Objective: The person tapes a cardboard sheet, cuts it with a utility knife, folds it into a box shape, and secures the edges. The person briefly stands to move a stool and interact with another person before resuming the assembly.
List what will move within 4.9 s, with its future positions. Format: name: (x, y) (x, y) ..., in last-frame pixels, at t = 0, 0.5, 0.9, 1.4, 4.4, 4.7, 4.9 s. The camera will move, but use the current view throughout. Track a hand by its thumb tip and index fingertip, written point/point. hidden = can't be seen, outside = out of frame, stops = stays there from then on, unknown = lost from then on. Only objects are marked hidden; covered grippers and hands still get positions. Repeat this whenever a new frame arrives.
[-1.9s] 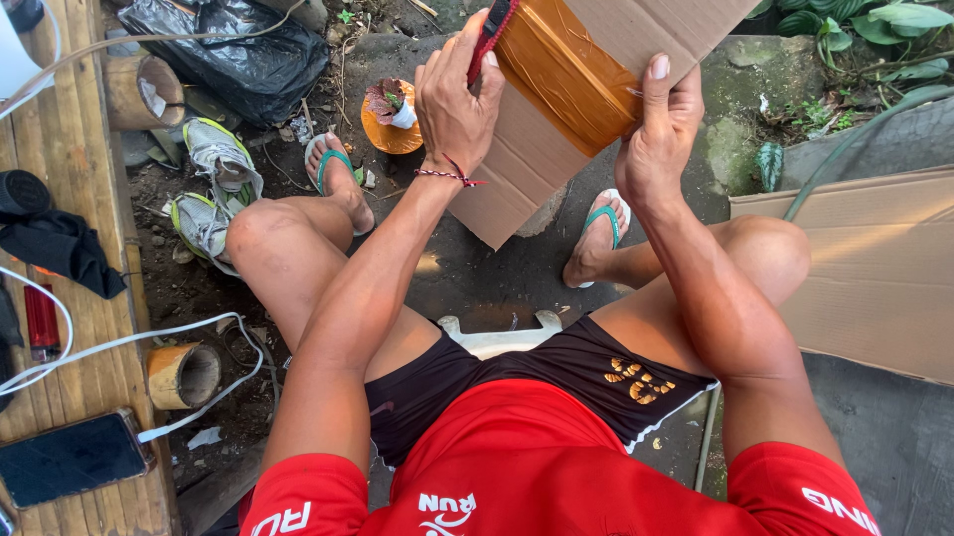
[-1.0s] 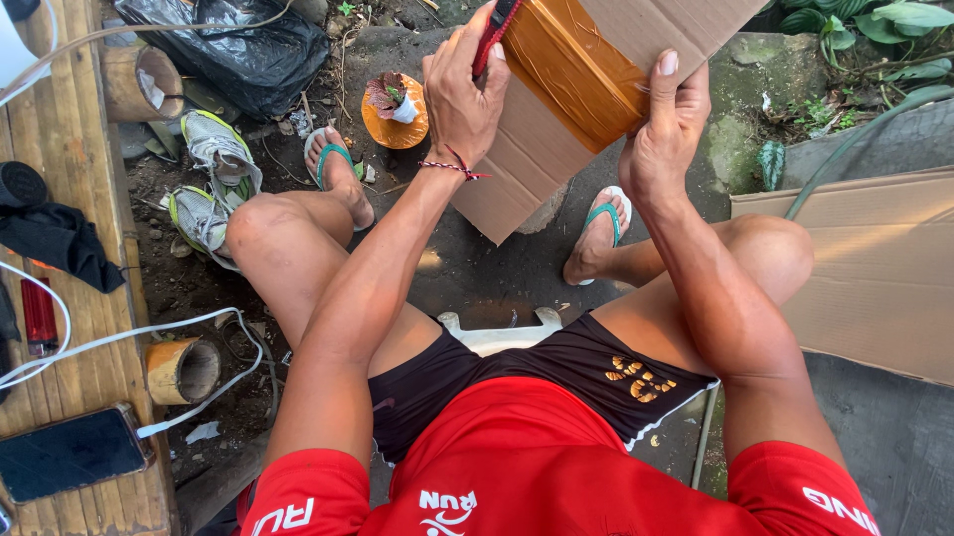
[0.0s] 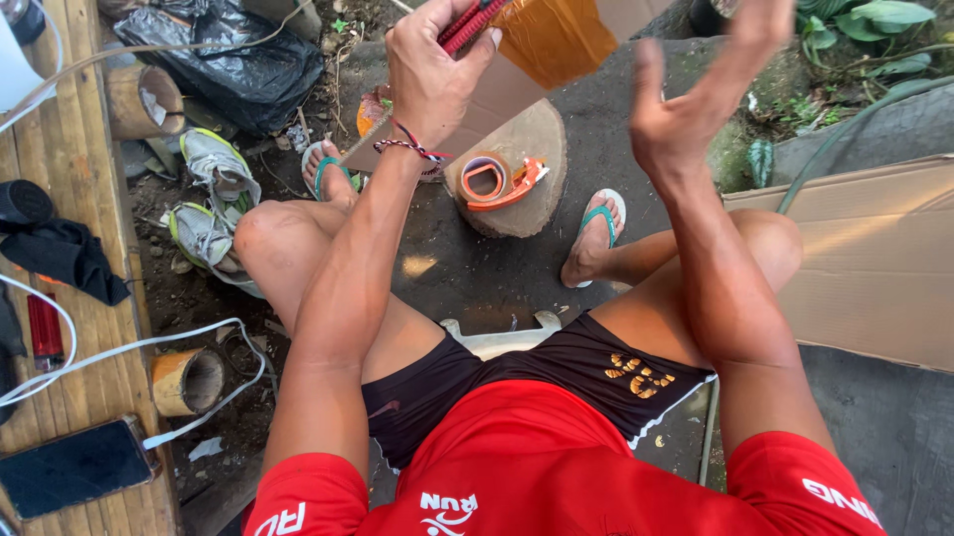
cardboard sheet with brown tape: (549, 36) (565, 70) (549, 69) (528, 61) hidden (595, 64) (600, 41)
red utility knife: (471, 25) (526, 23) (477, 30) (467, 98) (538, 116) (561, 66) (565, 57)
left hand: (491, 35)/(478, 7) (540, 27)/(523, 11) (463, 55)/(485, 76) (464, 120)/(484, 147) (534, 134)/(523, 139) (558, 91)/(538, 94) (558, 89)/(540, 89)
right hand: (636, 45)/outside (580, 74)/(594, 45) (567, 52)/(570, 31) (557, 69)/(556, 53) unknown

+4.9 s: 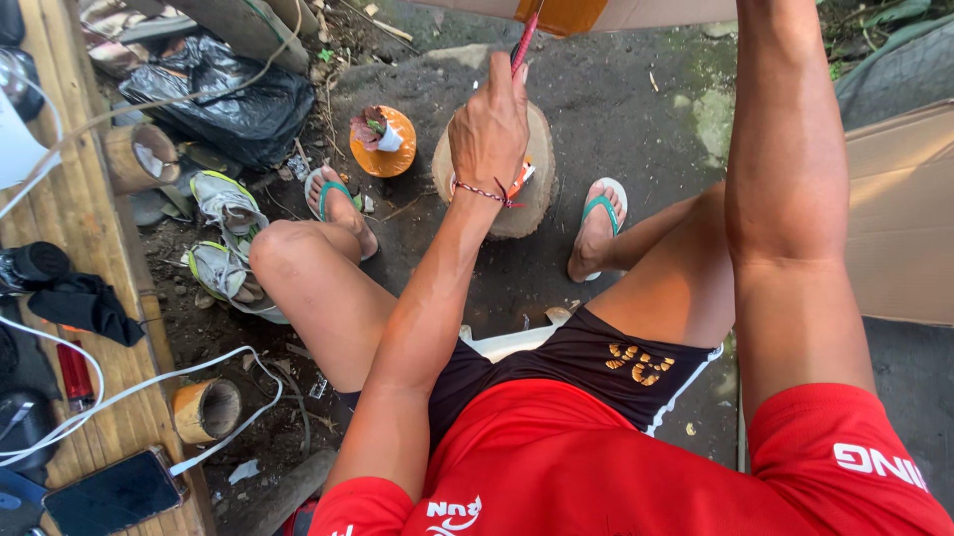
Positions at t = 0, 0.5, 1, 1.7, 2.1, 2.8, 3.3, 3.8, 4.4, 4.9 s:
cardboard sheet with brown tape: (569, 13) outside (542, 15) (548, 17) (564, 25) (623, 18) (565, 57) (559, 37) (548, 40) (595, 109)
red utility knife: (525, 42) (394, 45) (386, 3) (379, 36) (400, 27) (435, 13) (455, 6) outside outside (569, 79)
left hand: (522, 76)/(505, 78) (437, 57)/(436, 72) (443, 0)/outside (448, 23)/outside (476, 44)/(459, 15) (420, 92)/(416, 84) (422, 65)/(425, 69) (416, 70)/(437, 72) (430, 25)/(466, 8) (595, 159)/(564, 30)
right hand: outside/(654, 3) outside outside outside outside outside (573, 24)/outside outside outside outside

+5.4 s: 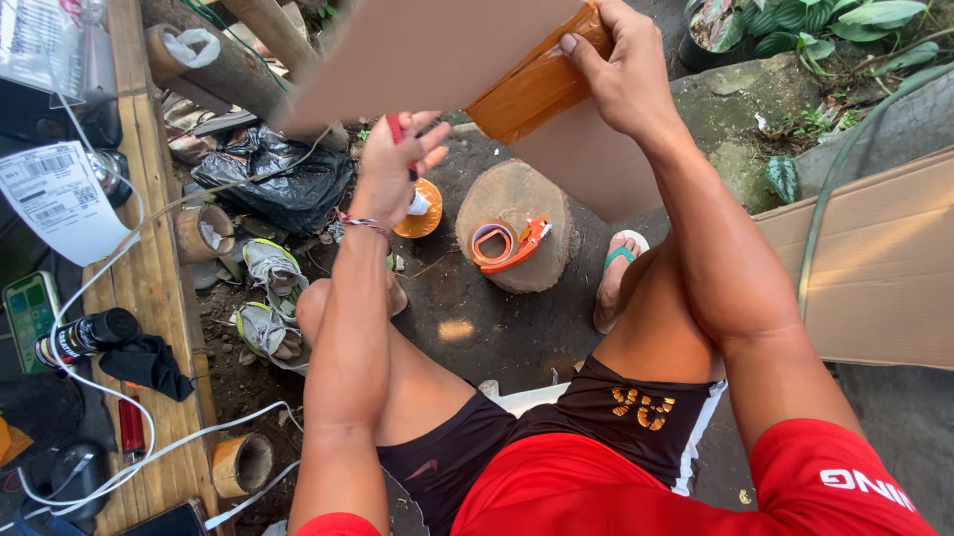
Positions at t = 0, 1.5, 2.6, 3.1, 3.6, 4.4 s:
cardboard sheet with brown tape: (537, 82) (451, 26) (437, 26) (490, 23) (480, 31) (474, 40)
red utility knife: (396, 131) hidden (251, 124) (312, 94) (306, 100) (255, 87)
left hand: (424, 146)/(408, 127) (396, 81)/(383, 63) (259, 90)/(258, 83) (368, 102)/(352, 69) (358, 108)/(347, 77) (322, 91)/(310, 78)
right hand: (565, 40)/(568, 15) (581, 21)/outside outside outside outside outside

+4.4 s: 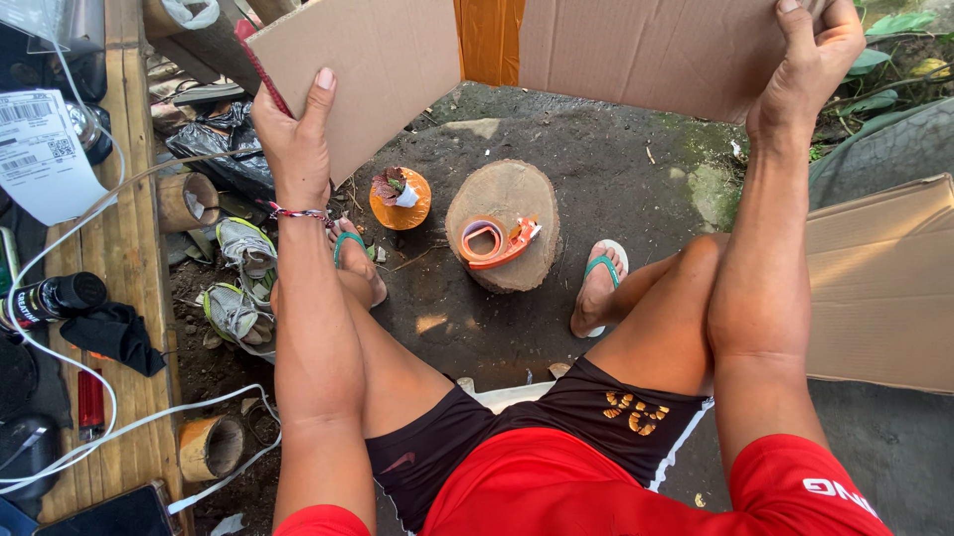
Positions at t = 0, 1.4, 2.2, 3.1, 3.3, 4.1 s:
cardboard sheet with brown tape: (489, 39) (572, 43) (587, 119) (578, 158) (578, 162) (576, 167)
red utility knife: (256, 63) (249, 60) (212, 57) (477, 132) stops
left hand: (328, 74)/(315, 60) (329, 92)/(319, 68) (233, 80)/(265, 66) (458, 146)/(463, 122) (460, 149)/(467, 124) (462, 146)/(458, 126)
right hand: outside/(796, 8) (684, 40)/outside (592, 75)/(587, 46) (574, 117)/(561, 87) (583, 116)/(562, 86) (578, 123)/(558, 92)

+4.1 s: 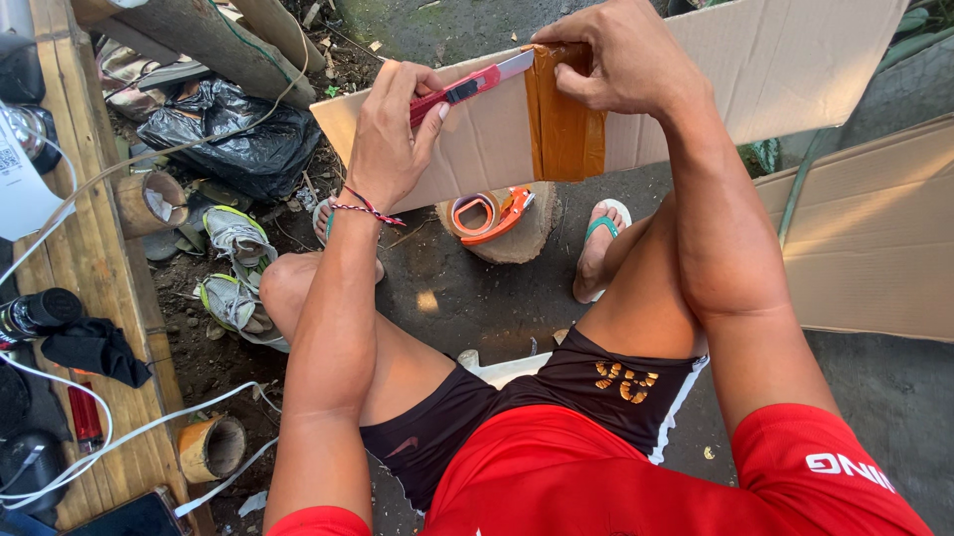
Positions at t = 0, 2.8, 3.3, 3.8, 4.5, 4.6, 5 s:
red utility knife: (462, 89) (554, 114) (549, 118) (467, 58) stops
left hand: (440, 107)/(433, 85) (527, 128)/(525, 97) (520, 132)/(517, 98) (434, 84)/(423, 59) (431, 86)/(418, 59) stops

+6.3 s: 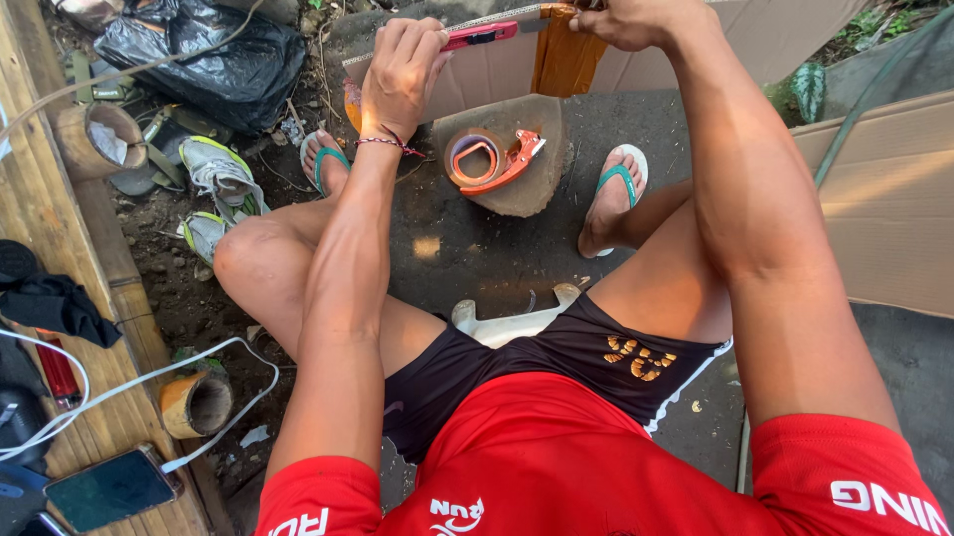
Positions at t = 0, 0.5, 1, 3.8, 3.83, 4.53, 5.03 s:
cardboard sheet with brown tape: (569, 54) (559, 73) hidden hidden hidden hidden (577, 57)
red utility knife: (480, 36) (474, 41) (448, 49) (414, 99) (415, 99) (420, 93) (431, 98)
left hand: (446, 57)/(443, 39) (444, 62)/(437, 45) (443, 63)/(438, 45) (419, 128)/(407, 99) (419, 128)/(407, 99) (425, 124)/(414, 92) (442, 125)/(419, 96)
right hand: (576, 21)/(581, 16) (535, 36)/(544, 31) unknown

